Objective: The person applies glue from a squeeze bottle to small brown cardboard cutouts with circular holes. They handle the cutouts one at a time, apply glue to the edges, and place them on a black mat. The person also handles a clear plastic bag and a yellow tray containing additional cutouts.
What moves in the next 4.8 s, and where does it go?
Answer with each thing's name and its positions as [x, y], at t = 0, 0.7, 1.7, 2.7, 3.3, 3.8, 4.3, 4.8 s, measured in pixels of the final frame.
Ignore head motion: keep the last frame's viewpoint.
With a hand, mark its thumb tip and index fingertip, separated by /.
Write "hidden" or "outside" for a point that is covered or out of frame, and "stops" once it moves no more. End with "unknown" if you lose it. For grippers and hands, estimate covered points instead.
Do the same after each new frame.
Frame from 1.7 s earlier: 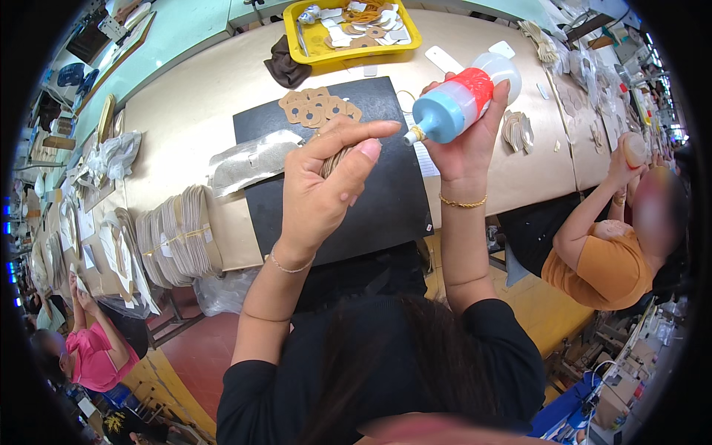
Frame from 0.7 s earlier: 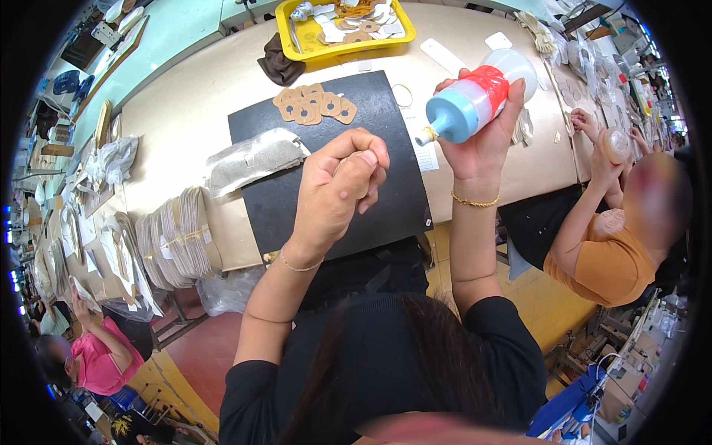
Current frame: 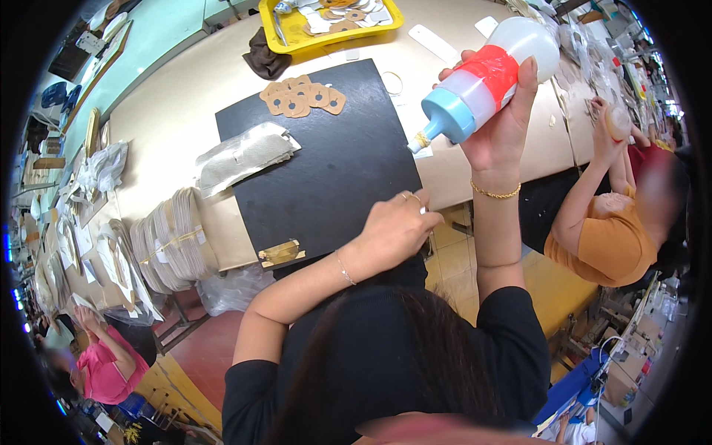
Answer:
glue squeeze bottle with blue cap and red band: [489, 78] [487, 118] [479, 114] [454, 114] [486, 71] [500, 68] [508, 143] [514, 151]
stack of brown cardboard cutouts: hidden [358, 175] [320, 164] [317, 149] [319, 154] [329, 150] stops
brown cardboard cutout with hole: hidden hidden [351, 151] [345, 136] [361, 141] [373, 137] [365, 133] [363, 133]
left hand: [436, 227]/[432, 214] [370, 171]/[374, 155] [347, 155]/[346, 141] [340, 143]/[338, 129] [347, 136]/[350, 134] [364, 135]/[363, 134] [358, 133]/[358, 128] [355, 133]/[357, 129]
right hand: [536, 67]/[480, 49] [535, 107]/[494, 72] [527, 154]/[443, 85] [473, 159]/[416, 103] [539, 77]/[475, 48] [549, 74]/[490, 44] [504, 234]/[496, 88] [501, 233]/[506, 94]

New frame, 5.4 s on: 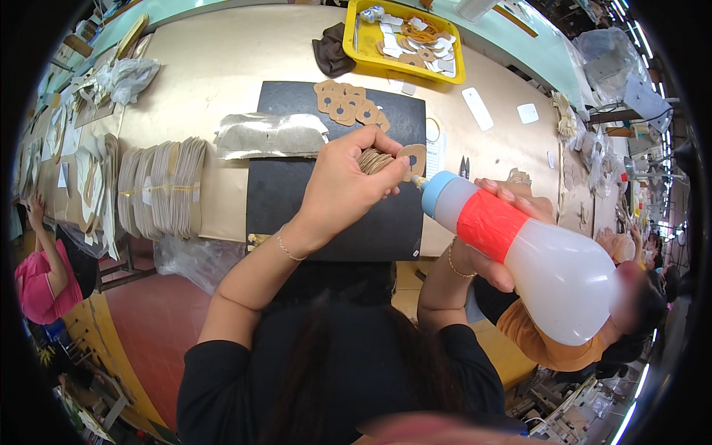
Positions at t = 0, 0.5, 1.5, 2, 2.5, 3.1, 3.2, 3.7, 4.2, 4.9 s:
glue squeeze bottle with blue cap and red band: [516, 243] [531, 232] [535, 211] [519, 216] [511, 217] [519, 208] [516, 205] [538, 204] [525, 173] [519, 193]
stack of brown cardboard cutouts: [375, 162] [339, 120] [344, 128] [372, 145] [376, 153] [367, 141] [369, 141] [375, 144] [381, 156] [380, 150]
brown cardboard cutout with hole: [412, 160] [372, 123] hidden hidden hidden hidden hidden hidden hidden hidden
brown cardboard cutout with hole: hidden hidden [380, 132] [400, 154] [404, 163] [398, 150] [399, 149] [403, 156] [406, 168] [404, 157]
left hand: [407, 160]/[398, 160] [364, 122]/[356, 122] [380, 134]/[378, 126] [404, 161]/[389, 164] [404, 166]/[394, 175] [400, 149]/[389, 162] [401, 151]/[389, 163] [405, 154]/[390, 170] [406, 166]/[394, 180] [408, 156]/[392, 175]
right hand: [481, 303]/[519, 200] [540, 296]/[528, 193] [531, 284]/[538, 164] [493, 283]/[529, 167] [472, 280]/[523, 166] [508, 283]/[518, 164] [502, 273]/[514, 158] [531, 274]/[540, 163] [506, 202]/[521, 128] [524, 248]/[504, 152]

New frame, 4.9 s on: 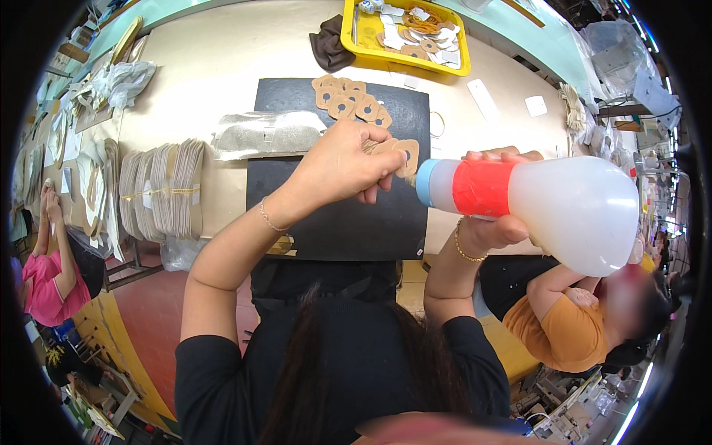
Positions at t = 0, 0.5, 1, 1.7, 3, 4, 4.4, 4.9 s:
glue squeeze bottle with blue cap and red band: [525, 198] [534, 207] [538, 186] [526, 196] [524, 226] [534, 207] [538, 214] [539, 204]
stack of brown cardboard cutouts: [379, 149] [370, 133] [361, 118] [373, 130] [371, 132] [388, 138] [376, 133] [360, 127]
brown cardboard cutout with hole: [405, 157] [380, 112] hidden hidden hidden hidden hidden hidden
brown cardboard cutout with hole: hidden hidden [385, 126] [404, 137] [408, 142] [419, 148] [379, 108] [382, 106]
left hand: [409, 156]/[392, 175] [376, 98]/[357, 105] [395, 129]/[384, 132] [409, 135]/[405, 134] [403, 141]/[394, 140] [417, 148]/[403, 147] [380, 95]/[369, 92] [390, 131]/[386, 124]
right hand: [528, 258]/[511, 153] [530, 268]/[530, 167] [536, 242]/[534, 137] [484, 227]/[525, 139] [493, 272]/[508, 180] [548, 269]/[529, 171] [551, 275]/[535, 176] [534, 264]/[541, 161]

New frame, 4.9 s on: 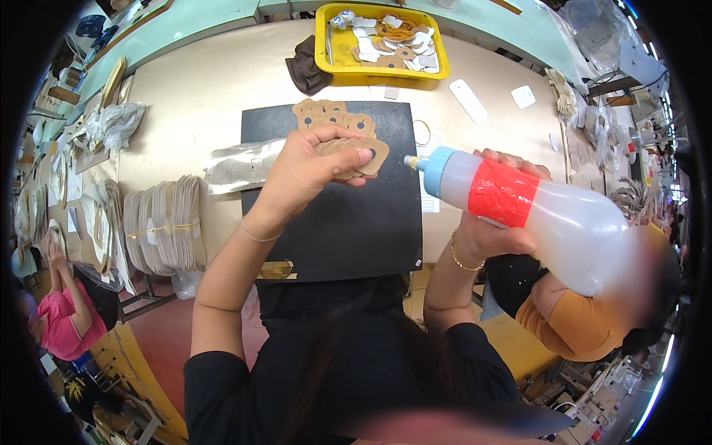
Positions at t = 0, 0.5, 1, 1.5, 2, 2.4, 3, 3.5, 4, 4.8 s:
glue squeeze bottle with blue cap and red band: [525, 206] [507, 218] [505, 228] [506, 227] [514, 221] [511, 210] [507, 211] [501, 215] [515, 223] [506, 214]
stack of brown cardboard cutouts: [339, 150] [357, 165] [347, 156] [352, 156] [313, 91] [334, 140] [355, 167] [353, 159] [309, 103] [352, 161]
brown cardboard cutout with hole: [372, 155] [387, 167] [386, 157] [386, 155] [342, 111] [342, 111] [342, 111] [342, 111] hidden hidden
brown cardboard cutout with hole: hidden hidden hidden hidden hidden [367, 144] [382, 173] [383, 166] [347, 110] hidden
left hand: [368, 150]/[365, 143] [389, 167]/[384, 158] [383, 154]/[372, 154] [384, 156]/[374, 155] [337, 88]/[330, 87] [365, 145]/[359, 139] [383, 174]/[381, 175] [383, 165]/[380, 163] [326, 105]/[318, 103] [386, 167]/[379, 161]
right hand: [523, 271]/[524, 159] [452, 264]/[506, 164] [481, 291]/[507, 178] [496, 287]/[499, 179] [503, 273]/[512, 177] [499, 271]/[515, 158] [472, 265]/[510, 157] [479, 271]/[481, 164] [509, 282]/[504, 177] [471, 271]/[510, 160]

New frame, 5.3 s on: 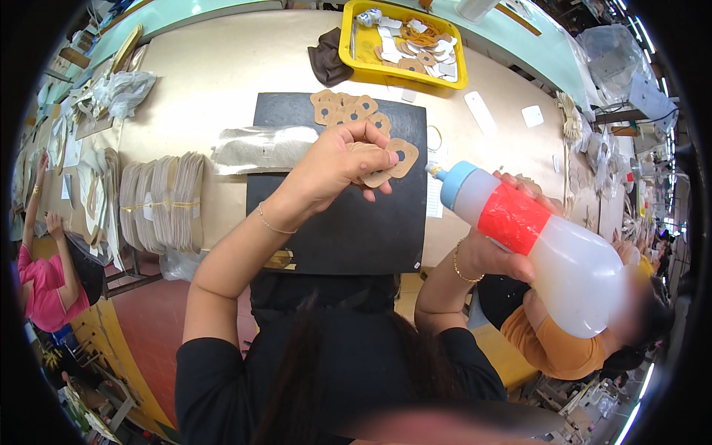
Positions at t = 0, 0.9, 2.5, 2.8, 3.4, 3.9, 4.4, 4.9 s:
glue squeeze bottle with blue cap and red band: [530, 236] [518, 243] [518, 232] [511, 225] [517, 230] [518, 226] [519, 232] [503, 234]
stack of brown cardboard cutouts: [369, 165] [372, 136] [376, 155] [375, 149] [332, 99] [377, 156] [377, 157] [374, 151]
brown cardboard cutout with hole: [402, 157] [398, 127] hidden hidden hidden hidden hidden hidden
brown cardboard cutout with hole: hidden hidden [408, 164] [407, 160] [379, 115] stops
left hand: [399, 153]/[386, 152] [397, 128]/[382, 129] [405, 160]/[398, 156] [404, 154]/[397, 150] [347, 89]/[350, 83] [407, 165]/[402, 159] [404, 157]/[406, 156] [401, 156]/[400, 153]
right hand: [513, 297]/[543, 195] [499, 293]/[513, 197] [499, 281]/[520, 183] [485, 268]/[499, 179] [510, 283]/[515, 189] [480, 278]/[523, 180] [491, 280]/[527, 188] [479, 281]/[503, 190]

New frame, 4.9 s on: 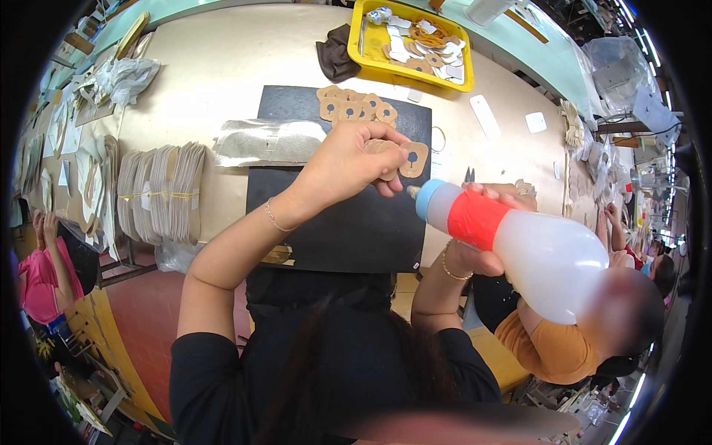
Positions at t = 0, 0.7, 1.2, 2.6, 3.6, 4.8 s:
glue squeeze bottle with blue cap and red band: [506, 238] [522, 237] [520, 225] [513, 235] [505, 225] [519, 235]
stack of brown cardboard cutouts: [380, 149] [364, 126] [385, 157] [352, 125] [378, 161] [342, 108]
brown cardboard cutout with hole: hidden [381, 122] [413, 165] [372, 111] hidden hidden
brown cardboard cutout with hole: hidden hidden hidden hidden [404, 170] [373, 104]
left hand: [407, 155]/[406, 153] [379, 114]/[382, 111] [414, 164]/[410, 159] [373, 105]/[362, 105] [407, 166]/[407, 167] [366, 104]/[359, 90]
right hand: [481, 283]/[508, 194] [509, 286]/[524, 195] [481, 259]/[522, 178] [491, 279]/[508, 191] [464, 279]/[511, 179] [511, 286]/[509, 193]

